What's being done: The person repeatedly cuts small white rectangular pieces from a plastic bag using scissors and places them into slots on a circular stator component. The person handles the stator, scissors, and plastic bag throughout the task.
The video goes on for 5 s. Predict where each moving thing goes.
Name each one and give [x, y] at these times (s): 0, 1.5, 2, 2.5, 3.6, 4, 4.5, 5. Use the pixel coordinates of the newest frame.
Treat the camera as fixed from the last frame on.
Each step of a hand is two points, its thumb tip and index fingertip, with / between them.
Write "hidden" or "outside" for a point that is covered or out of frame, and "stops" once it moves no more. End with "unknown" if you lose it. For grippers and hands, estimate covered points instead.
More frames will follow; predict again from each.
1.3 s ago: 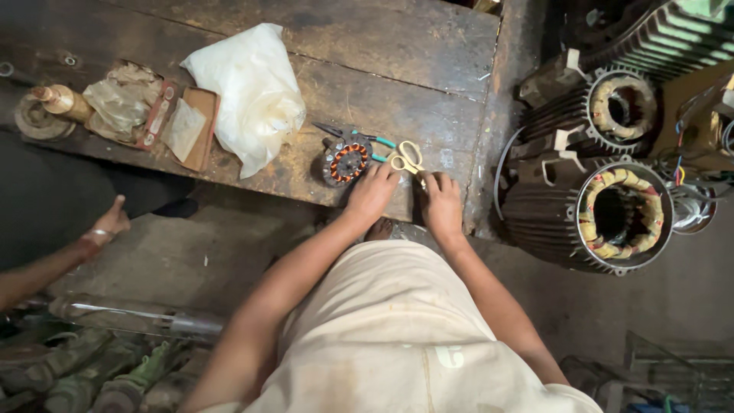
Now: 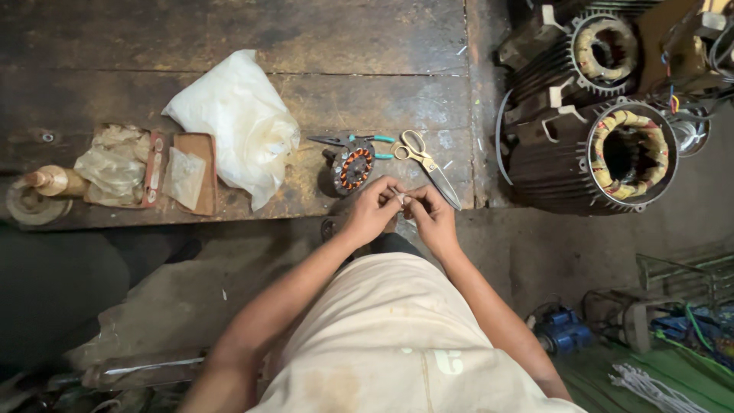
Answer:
small round stator with copper coils: [352, 168] [366, 186] [361, 193] [360, 194] [385, 202] [385, 196] [388, 195] [341, 166]
small white insulation piece: [403, 198] [376, 200] [355, 190] [351, 191] [389, 201] [391, 198] [396, 197] hidden
left hand: [401, 200]/[400, 192] [369, 218]/[361, 150] [363, 228]/[360, 156] [362, 228]/[360, 157] [388, 229]/[370, 166] [398, 219]/[369, 164] [400, 220]/[374, 162] [339, 169]/[334, 133]
right hand: [408, 199]/[406, 198] [382, 207]/[385, 199] [360, 201]/[358, 191] [356, 201]/[358, 185] [394, 212]/[394, 198] [394, 210]/[399, 199] [398, 208]/[404, 196] [417, 179]/[430, 161]

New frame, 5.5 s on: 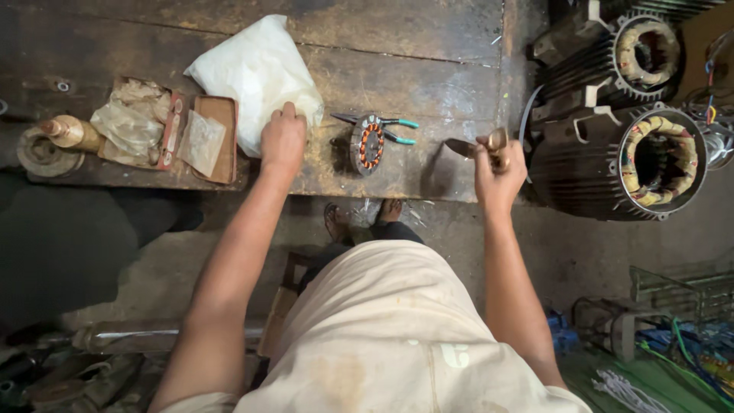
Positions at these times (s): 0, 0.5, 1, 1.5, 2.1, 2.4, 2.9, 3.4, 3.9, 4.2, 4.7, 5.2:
brass-handled scissors: [482, 149] [445, 185] [451, 180] [469, 204] [476, 221] [478, 224] [480, 227] [469, 219] [457, 175] [465, 167] stops
small white insulation piece: hidden [298, 124] [365, 133] [484, 149] [511, 190] [519, 200] [515, 203] [513, 205] [458, 246] [458, 246] [469, 254] [469, 259]
left hand: [297, 127]/[298, 125] [300, 124]/[293, 118] [354, 129]/[354, 122] [480, 155]/[483, 128] [512, 196]/[509, 180] [518, 205]/[515, 189] [520, 210]/[523, 189] [519, 210]/[513, 197] [461, 248]/[456, 240] [455, 251]/[452, 238] [457, 249]/[461, 239] [455, 253]/[460, 247]
right hand: [481, 148]/[482, 144] [456, 211]/[449, 199] [447, 208]/[448, 218] [486, 268]/[460, 249] [485, 289]/[481, 278] [485, 290]/[487, 286] [508, 306]/[482, 283] [480, 285]/[488, 284] [472, 208]/[485, 195] [467, 239]/[467, 233] [482, 270]/[488, 265] [477, 270]/[487, 266]

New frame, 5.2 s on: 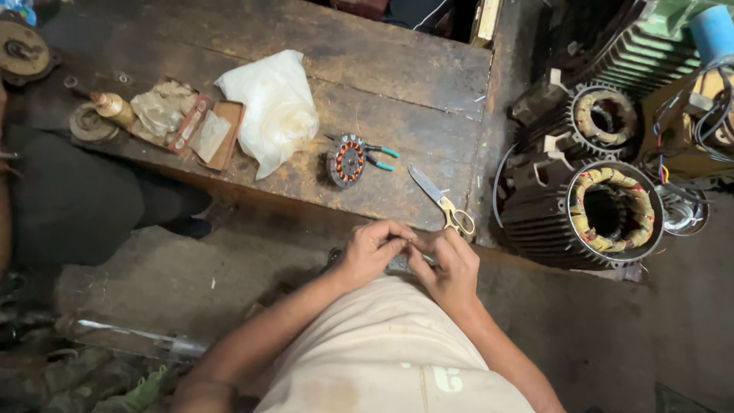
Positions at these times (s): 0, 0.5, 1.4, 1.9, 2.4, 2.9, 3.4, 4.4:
brass-handled scissors: [445, 204] [445, 204] [445, 204] [444, 203] [423, 188] [436, 207] [435, 201] [447, 206]
small white insulation piece: [411, 243] [416, 219] [399, 196] [403, 186] [406, 179] [416, 179] [408, 189] hidden
left hand: [402, 242]/[407, 237] [406, 220]/[404, 213] [392, 193]/[392, 185] [402, 191]/[405, 185] [399, 200]/[406, 185] [402, 187]/[409, 174] [405, 184]/[405, 182] [408, 173]/[409, 169]
right hand: [412, 249]/[421, 244] [425, 225]/[425, 221] [405, 205]/[406, 205] [451, 225]/[438, 210] [417, 183]/[426, 180] [415, 188]/[413, 194] [417, 189]/[419, 186] [429, 189]/[432, 190]

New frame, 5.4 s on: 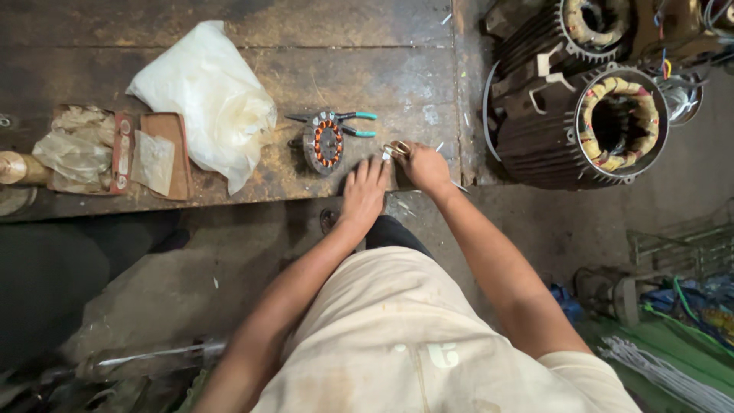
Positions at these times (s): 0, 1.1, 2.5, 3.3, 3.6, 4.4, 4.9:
small round stator with copper coils: [323, 142] [323, 142] [323, 142] [313, 150] [341, 173] [350, 188] [348, 190]
brass-handled scissors: [406, 155] [399, 148] [414, 138] stops
small white insulation piece: [385, 156] [382, 157] [356, 190] [382, 196] [376, 196] [346, 185] hidden
left hand: [376, 187]/[384, 161] [382, 185]/[384, 171] [352, 189]/[351, 185] [325, 174]/[282, 117] [351, 203]/[320, 133] [358, 220]/[348, 153] [362, 220]/[349, 154]
right hand: [396, 157]/[400, 150] [392, 153]/[394, 140] [370, 207]/[374, 193] [387, 203]/[392, 192] [382, 205]/[386, 194] [350, 193]/[352, 183] [354, 192]/[355, 185]

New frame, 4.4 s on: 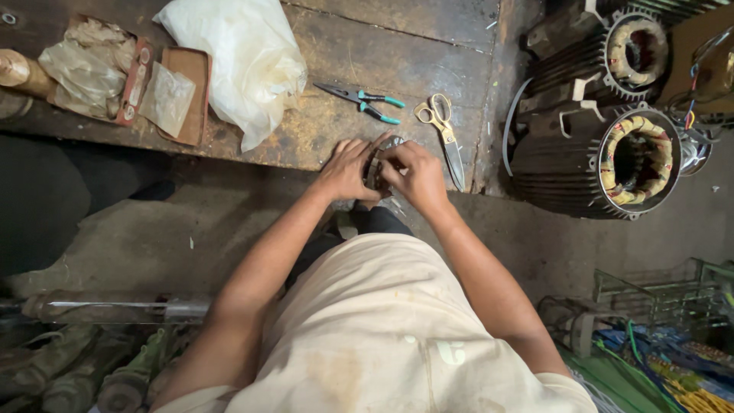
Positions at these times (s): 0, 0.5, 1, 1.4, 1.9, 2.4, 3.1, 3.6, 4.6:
small round stator with copper coils: [382, 164] [381, 165] [383, 167] [388, 166] [424, 162] [432, 163] [359, 115] stops
brass-handled scissors: [445, 133] [445, 133] [445, 133] [445, 133] [445, 133] [445, 133] [445, 127] [462, 137] [425, 169]
left hand: [379, 199]/[387, 129] [383, 199]/[389, 130] [381, 200]/[390, 132] [386, 203]/[386, 128] [416, 165]/[423, 141] [422, 171]/[424, 142] [333, 98]/[324, 79] [277, 88]/[276, 89] [296, 90]/[291, 83]
right hand: [383, 168]/[388, 158] [387, 169]/[391, 161] [387, 168]/[390, 161] [392, 164]/[394, 158] [425, 177]/[430, 163] [424, 179]/[432, 168] [440, 141]/[456, 123] [466, 140]/[471, 138] [426, 193]/[415, 196]

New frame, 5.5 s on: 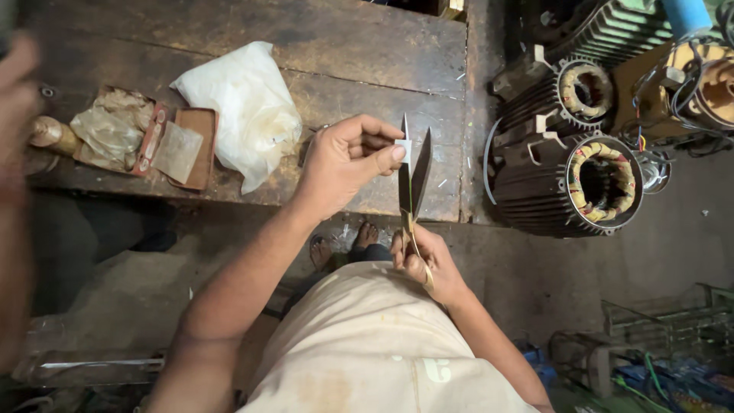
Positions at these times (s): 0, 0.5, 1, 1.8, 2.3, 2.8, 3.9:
brass-handled scissors: [409, 213] [406, 212] [409, 214] [405, 211] [411, 211] [439, 185] [445, 190]
small white insulation piece: [403, 150] [402, 148] [401, 148] [399, 146] [400, 147] [393, 223] [402, 230]
left hand: [396, 153]/[397, 137] [397, 151]/[395, 140] [398, 150]/[395, 140] [401, 152]/[398, 140] [402, 156]/[400, 144] [388, 225]/[391, 215] [392, 228]/[395, 223]
right hand: [410, 263]/[398, 253] [391, 258]/[395, 254] [389, 254]/[407, 259] [387, 254]/[395, 254] [393, 243]/[405, 251] [433, 206]/[435, 202] [404, 236]/[412, 233]

